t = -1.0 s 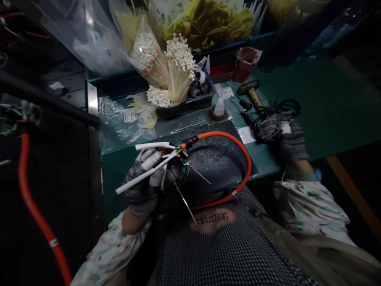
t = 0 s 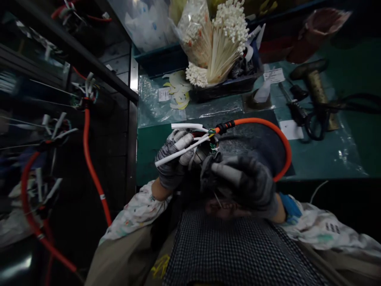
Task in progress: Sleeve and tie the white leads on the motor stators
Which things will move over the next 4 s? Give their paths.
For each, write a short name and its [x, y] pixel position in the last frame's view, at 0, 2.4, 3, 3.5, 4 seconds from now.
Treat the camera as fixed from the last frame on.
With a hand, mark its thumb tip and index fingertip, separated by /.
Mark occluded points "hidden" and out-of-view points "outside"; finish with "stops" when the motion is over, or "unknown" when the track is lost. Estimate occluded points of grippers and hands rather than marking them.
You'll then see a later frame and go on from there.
motor stator with orange cable and white leads: [199, 153] [211, 151] [215, 143] [217, 145] [217, 145]
grey striped rag: [211, 173] hidden [283, 133] [283, 133] hidden
black scissors: [336, 111] [336, 111] [336, 111] outside [333, 95]
left hand: [188, 152]/[192, 138] [221, 155]/[214, 124] [220, 149]/[218, 118] [225, 154]/[219, 123] [223, 150]/[221, 119]
right hand: [223, 176]/[210, 164] [295, 123]/[291, 110] [306, 127]/[331, 110] outside [281, 134]/[274, 135]

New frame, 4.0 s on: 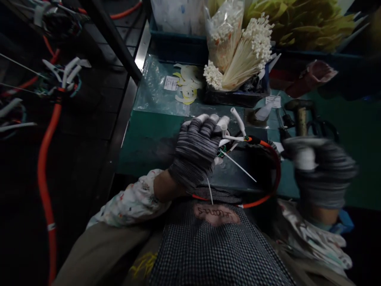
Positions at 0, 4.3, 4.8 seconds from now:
right hand: [276, 151]/[268, 151] [218, 138]/[208, 133] [217, 139]/[208, 133]

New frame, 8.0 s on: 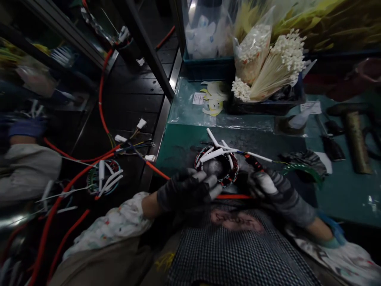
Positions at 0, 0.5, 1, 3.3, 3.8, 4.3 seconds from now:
motor stator with orange cable and white leads: [217, 167] [218, 168] [220, 169] [216, 166] [216, 164] [221, 174]
curved green circuit board: [304, 170] [304, 170] [304, 170] hidden [210, 171] hidden
left hand: [204, 194]/[218, 192] [201, 173]/[209, 176] [219, 184]/[212, 172] [213, 183]/[225, 177] [209, 200]/[219, 197] [215, 191]/[222, 151]
right hand: [255, 171]/[248, 185] [244, 171]/[226, 170] [246, 180]/[230, 183] unknown

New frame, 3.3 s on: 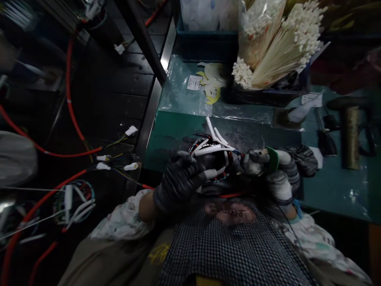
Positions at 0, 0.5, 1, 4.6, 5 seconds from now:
motor stator with orange cable and white leads: [210, 160] [209, 158] [214, 168] [217, 142] [216, 141]
curved green circuit board: hidden [200, 165] hidden [227, 153] [227, 150]
left hand: [205, 178]/[218, 172] [201, 195]/[210, 192] [207, 185]/[217, 145] [211, 158]/[222, 151] [224, 158]/[222, 153]

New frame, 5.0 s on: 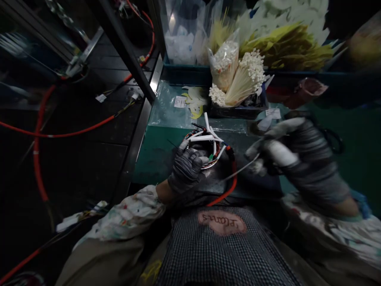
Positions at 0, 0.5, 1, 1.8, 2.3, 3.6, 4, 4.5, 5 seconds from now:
white cable tie: [239, 170] [218, 171] hidden hidden hidden [224, 155] [227, 152] [227, 141] [227, 140]
white cable tie: hidden hidden hidden hidden hidden hidden hidden [230, 166] [219, 166]
left hand: [210, 165]/[207, 160] [211, 166]/[207, 161] [213, 164]/[210, 161] [215, 165]/[207, 163] [213, 165]/[207, 163] [190, 162]/[196, 164] [192, 164]/[194, 160] [204, 168]/[197, 163] [204, 170]/[200, 164]
right hand: [263, 137]/[273, 136] [228, 183]/[220, 182] [204, 148]/[201, 149] [212, 157]/[209, 155] [213, 155]/[210, 154] [205, 143]/[197, 131] [214, 109]/[220, 103] [233, 159]/[233, 143] unknown

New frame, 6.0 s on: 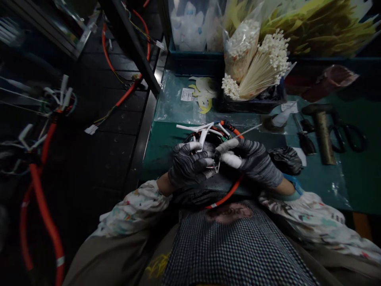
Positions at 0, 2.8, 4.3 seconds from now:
motor stator with orange cable and white leads: [210, 151] [211, 163] [239, 154]
small plastic glue bottle: [280, 120] [232, 186] [275, 163]
curved green circuit board: hidden [223, 168] [241, 160]
white cable tie: [248, 131] [246, 179] hidden
white cable tie: [218, 165] [219, 200] [249, 190]
left hand: [214, 169]/[212, 163] [207, 159]/[204, 138] [250, 138]/[242, 133]
right hand: [218, 157]/[215, 154] [226, 189]/[219, 175] [254, 165]/[252, 157]

